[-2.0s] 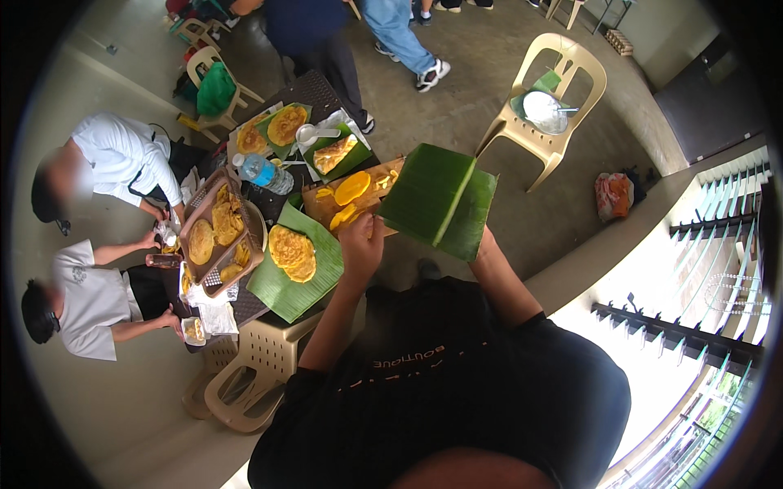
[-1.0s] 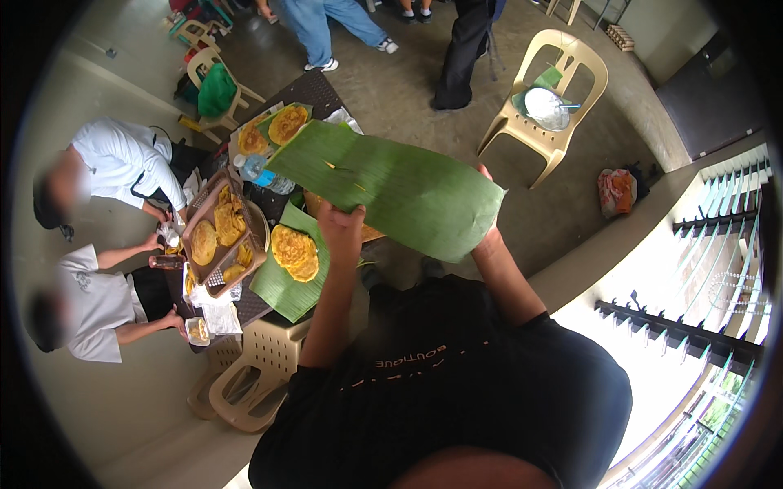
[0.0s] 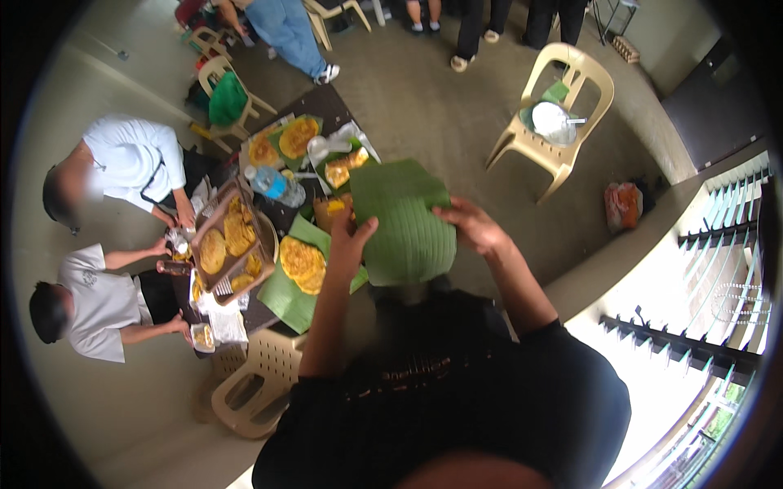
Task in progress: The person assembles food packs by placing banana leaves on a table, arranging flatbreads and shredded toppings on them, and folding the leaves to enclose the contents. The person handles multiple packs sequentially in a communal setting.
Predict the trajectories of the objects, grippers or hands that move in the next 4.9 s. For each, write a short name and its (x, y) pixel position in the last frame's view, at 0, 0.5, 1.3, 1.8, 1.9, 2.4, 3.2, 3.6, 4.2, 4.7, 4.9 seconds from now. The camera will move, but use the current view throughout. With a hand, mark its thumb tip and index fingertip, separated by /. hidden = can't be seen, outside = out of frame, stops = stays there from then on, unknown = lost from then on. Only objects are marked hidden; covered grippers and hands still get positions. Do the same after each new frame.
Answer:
large light-green banana leaf: (403, 220) (407, 232) (395, 225) (402, 228) (408, 215) (438, 216) (422, 238) (418, 239) (422, 231) (484, 210) (513, 200)
small dark-green banana leaf piece: hidden hidden hidden hidden hidden (271, 194) (261, 241) (250, 247) (269, 245) (373, 214) (428, 199)
left hand: (373, 219)/(368, 201) (384, 220)/(388, 215) (380, 229)/(379, 215) (391, 247)/(387, 228) (389, 246)/(385, 229) (259, 225)/(267, 215) (254, 264)/(250, 258) (246, 275)/(243, 271) (248, 270)/(246, 264) (357, 204)/(357, 195) (419, 182)/(416, 179)
right hand: (438, 210)/(425, 206) (435, 227)/(423, 218) (421, 231)/(418, 210) (430, 205)/(410, 209) (433, 205)/(414, 207) (462, 212)/(444, 206) (447, 222)/(431, 222) (443, 221)/(428, 221) (449, 220)/(433, 220) (511, 205)/(496, 198) (537, 202)/(522, 195)

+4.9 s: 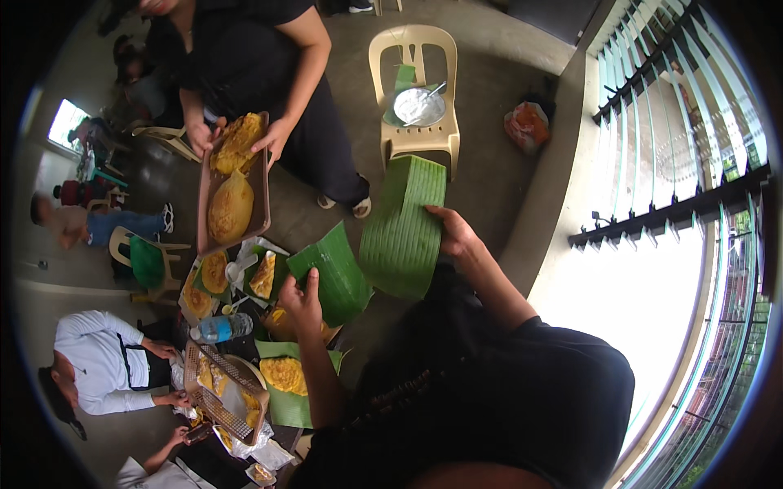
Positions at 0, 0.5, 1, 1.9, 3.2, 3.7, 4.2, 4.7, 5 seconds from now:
large light-green banana leaf: (403, 226) (400, 185) (328, 233) (209, 253) (222, 267) (204, 258) stops
small dark-green banana leaf piece: (332, 276) (362, 240) (326, 329) (287, 348) (290, 356) (298, 393) (329, 332) (336, 311) (354, 296)
round yellow flatbread: (230, 207) (230, 207) (230, 207) (230, 207) (230, 207) (230, 207) (230, 207) (299, 307) (301, 306)
left hand: (314, 269)/(311, 267) (349, 229)/(348, 238) (300, 329)/(303, 324) (266, 365)/(267, 360) (278, 374)/(276, 371) (286, 382)/(282, 376) (299, 330)/(303, 322) (286, 320)/(279, 318) (282, 321)/(265, 312)
right hand: (429, 206)/(414, 207) (417, 159)/(403, 165) (331, 194)/(323, 203) (205, 221)/(198, 228) (233, 231)/(235, 235) (268, 248)/(268, 248) (324, 321)/(318, 316) (330, 302)/(324, 296) (348, 286)/(343, 279)

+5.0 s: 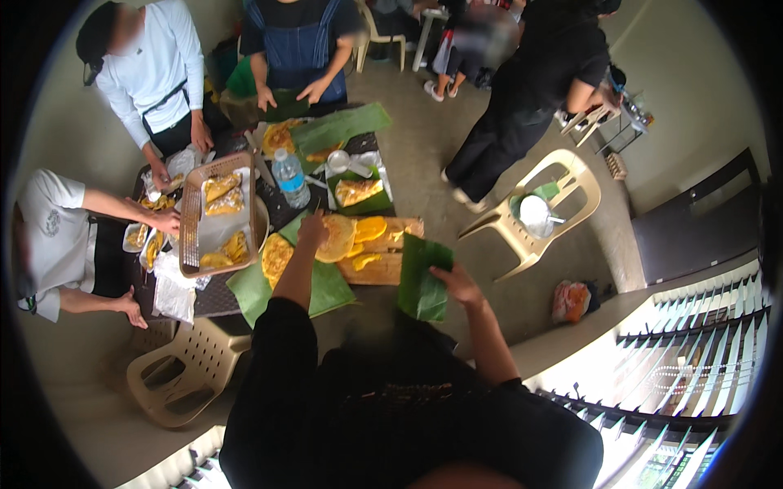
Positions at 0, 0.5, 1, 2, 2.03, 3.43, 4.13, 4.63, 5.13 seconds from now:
small dark-green banana leaf piece: (425, 278) (436, 275) (411, 273) (360, 275) (356, 275) (386, 255) (401, 235) (328, 277) (211, 337)
round yellow flatbread: (335, 237) (334, 239) (332, 241) (326, 228) (329, 227) (309, 242) (323, 243) (316, 238) (316, 238)
left hand: (325, 230)/(320, 210) (332, 224)/(322, 220) (330, 231)/(323, 226) (326, 229)/(323, 216) (327, 231)/(324, 217) (304, 233)/(302, 228) (316, 235)/(308, 225) (284, 268)/(310, 265) (189, 335)/(196, 332)
right hand: (433, 268)/(428, 260) (446, 264)/(440, 257) (420, 256)/(410, 252) (373, 253)/(358, 255) (371, 252)/(355, 253) (407, 232)/(386, 234) (416, 209)/(398, 216) (337, 243)/(322, 253) (218, 312)/(218, 316)

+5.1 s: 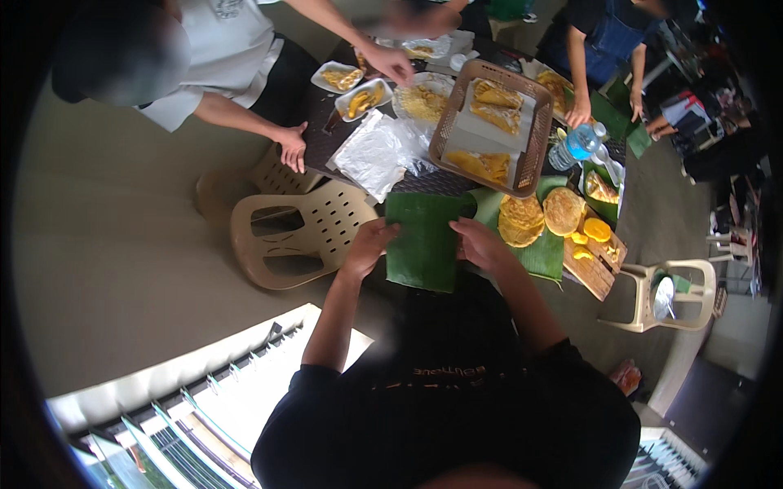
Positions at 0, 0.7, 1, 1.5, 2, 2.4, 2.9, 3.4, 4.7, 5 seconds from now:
small dark-green banana leaf piece: (425, 241) (380, 206) (363, 193) (363, 188) (369, 196) (371, 193) (370, 191) (369, 192) (373, 195) (376, 181)
white foam tray with folded flatbread: (338, 77) (338, 77) (338, 77) (338, 77) (338, 77) (338, 77) (338, 77) (343, 85) (335, 81) (325, 87)
left hand: (398, 225)/(406, 225) (362, 188)/(368, 188) (351, 177)/(354, 176) (351, 167)/(354, 163) (338, 111)/(331, 92) (339, 114)/(331, 96) (340, 114)/(333, 98) (321, 91)/(324, 98) (322, 90)/(325, 89) (311, 101)/(314, 96)
right hand: (453, 222)/(441, 223) (412, 205)/(405, 205) (387, 192)/(386, 192) (380, 193)/(381, 192) (385, 203)/(386, 202) (385, 201)/(386, 202) (386, 198)/(387, 198) (381, 199)/(384, 199) (381, 203)/(383, 202) (383, 191)/(385, 187)

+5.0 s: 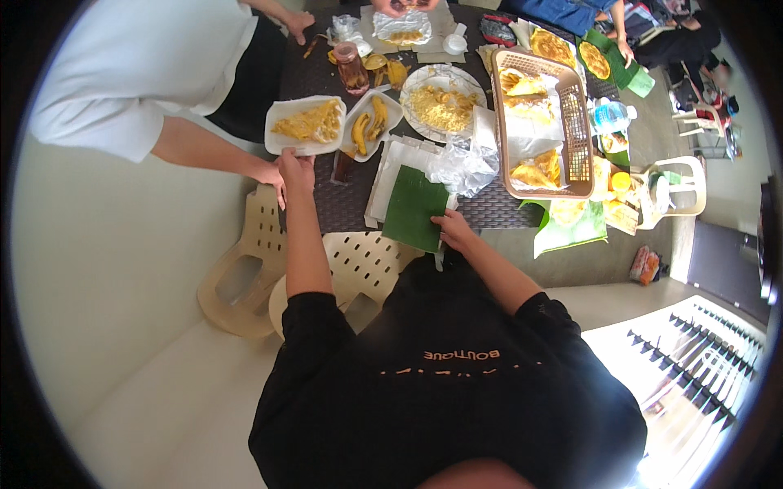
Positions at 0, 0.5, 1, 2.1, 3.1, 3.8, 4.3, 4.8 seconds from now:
white foam tray with folded flatbread: (305, 125) (337, 206) (332, 204) (341, 204) stops
left hand: (294, 148)/(290, 138) (324, 225)/(322, 217) (314, 221)/(315, 225) (346, 210)/(345, 206) (417, 130)/(413, 123) (343, 207)/(340, 202) (352, 214)/(348, 210) (354, 210)/(350, 207)

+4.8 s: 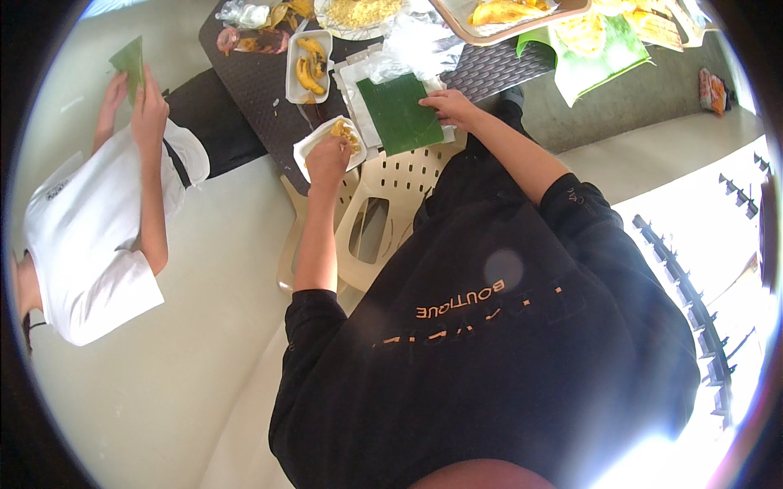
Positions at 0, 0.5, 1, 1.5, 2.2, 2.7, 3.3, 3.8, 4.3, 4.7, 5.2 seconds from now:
small dark-green banana leaf piece: (400, 114) (401, 112) (402, 109) (413, 101) (406, 105) (402, 105) (410, 117) (407, 142) (398, 102) stops
left hand: (348, 145)/(343, 144) (327, 19)/(318, 21) (301, 128)/(298, 126) (309, 160)/(307, 155) (337, 129)/(336, 131) (342, 132)/(345, 134) (349, 135)/(354, 140) (352, 136)/(356, 145) (331, 133)/(339, 148) (324, 137)/(335, 148) (331, 141)/(341, 150)
right hand: (421, 103)/(421, 102) (420, 101)/(421, 100) (428, 98)/(428, 98) (441, 89)/(440, 85) (431, 100)/(431, 95) (426, 98)/(427, 97) (431, 111)/(419, 113) (423, 148)/(410, 149) (410, 99)/(415, 100) (384, 170)/(386, 155) (366, 157)/(368, 151)

